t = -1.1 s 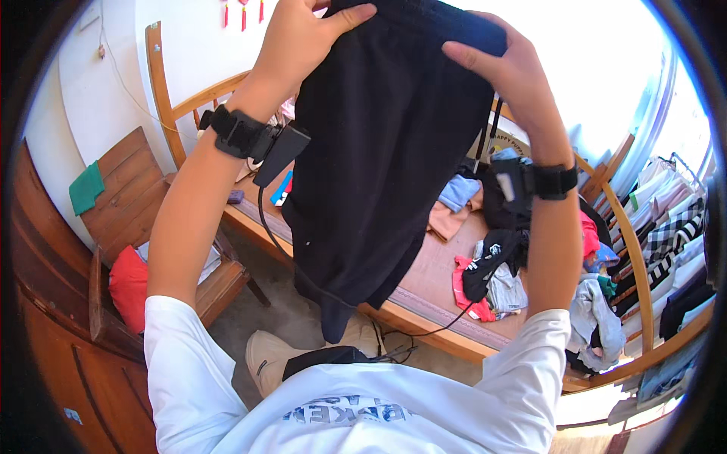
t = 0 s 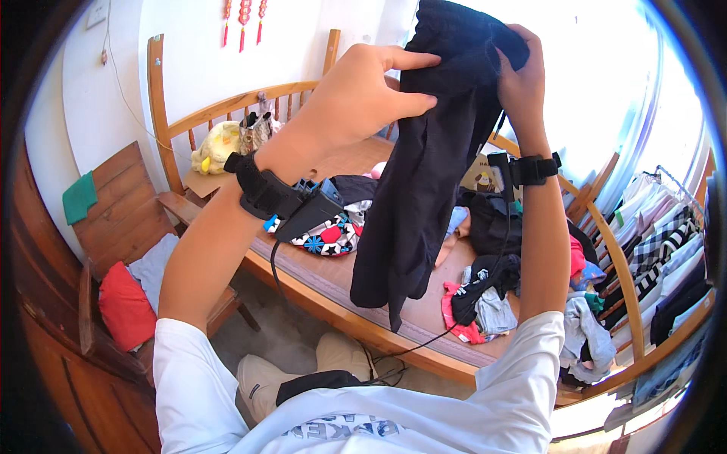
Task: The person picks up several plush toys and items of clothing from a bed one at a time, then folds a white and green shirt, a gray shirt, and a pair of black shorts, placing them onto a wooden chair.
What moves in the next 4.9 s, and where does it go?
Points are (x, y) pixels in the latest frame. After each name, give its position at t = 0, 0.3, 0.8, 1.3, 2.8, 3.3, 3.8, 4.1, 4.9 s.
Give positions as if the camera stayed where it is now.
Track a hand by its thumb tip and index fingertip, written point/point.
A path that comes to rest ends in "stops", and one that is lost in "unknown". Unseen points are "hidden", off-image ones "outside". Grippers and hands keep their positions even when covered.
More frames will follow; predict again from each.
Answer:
black shorts: (432, 153) (420, 150) (396, 153) (385, 155) hidden (356, 21) outside outside outside
left hand: (430, 101)/(436, 60) (406, 88)/(402, 51) (391, 87)/(373, 53) (392, 87)/(351, 43) (160, 286)/(159, 287) (350, 63)/(272, 28) outside outside outside
right hand: (492, 43)/(507, 24) (484, 42)/(501, 23) (459, 42)/(474, 21) (431, 50)/(447, 29) unknown

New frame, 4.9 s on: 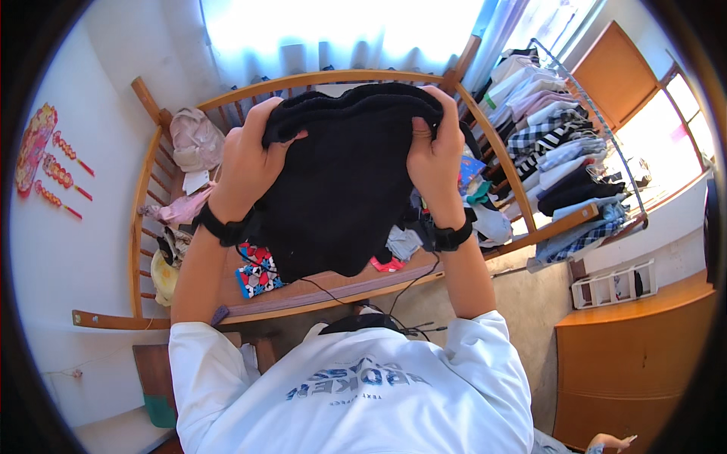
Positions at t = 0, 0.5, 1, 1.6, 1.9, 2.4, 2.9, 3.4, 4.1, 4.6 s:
black shorts: (341, 176) (329, 138) (330, 191) (337, 279) (338, 280) (338, 278) (340, 282) (341, 281) (249, 385) (227, 371)
left hand: (297, 125)/(283, 98) (304, 72)/(288, 66) (299, 230)/(307, 209) (324, 299)/(319, 294) (322, 262)/(316, 262) (320, 271)/(308, 261) (323, 275)/(309, 275) (326, 294)/(320, 291) (252, 396)/(251, 396) (242, 383)/(227, 383)
right hand: (413, 110)/(419, 85) (375, 68)/(378, 54) (378, 216)/(370, 199) (361, 292)/(361, 284) (352, 261)/(356, 257) (353, 265)/(370, 252) (354, 270)/(370, 265) (355, 274)/(358, 268) (252, 362)/(239, 358) (224, 371)/(210, 362)

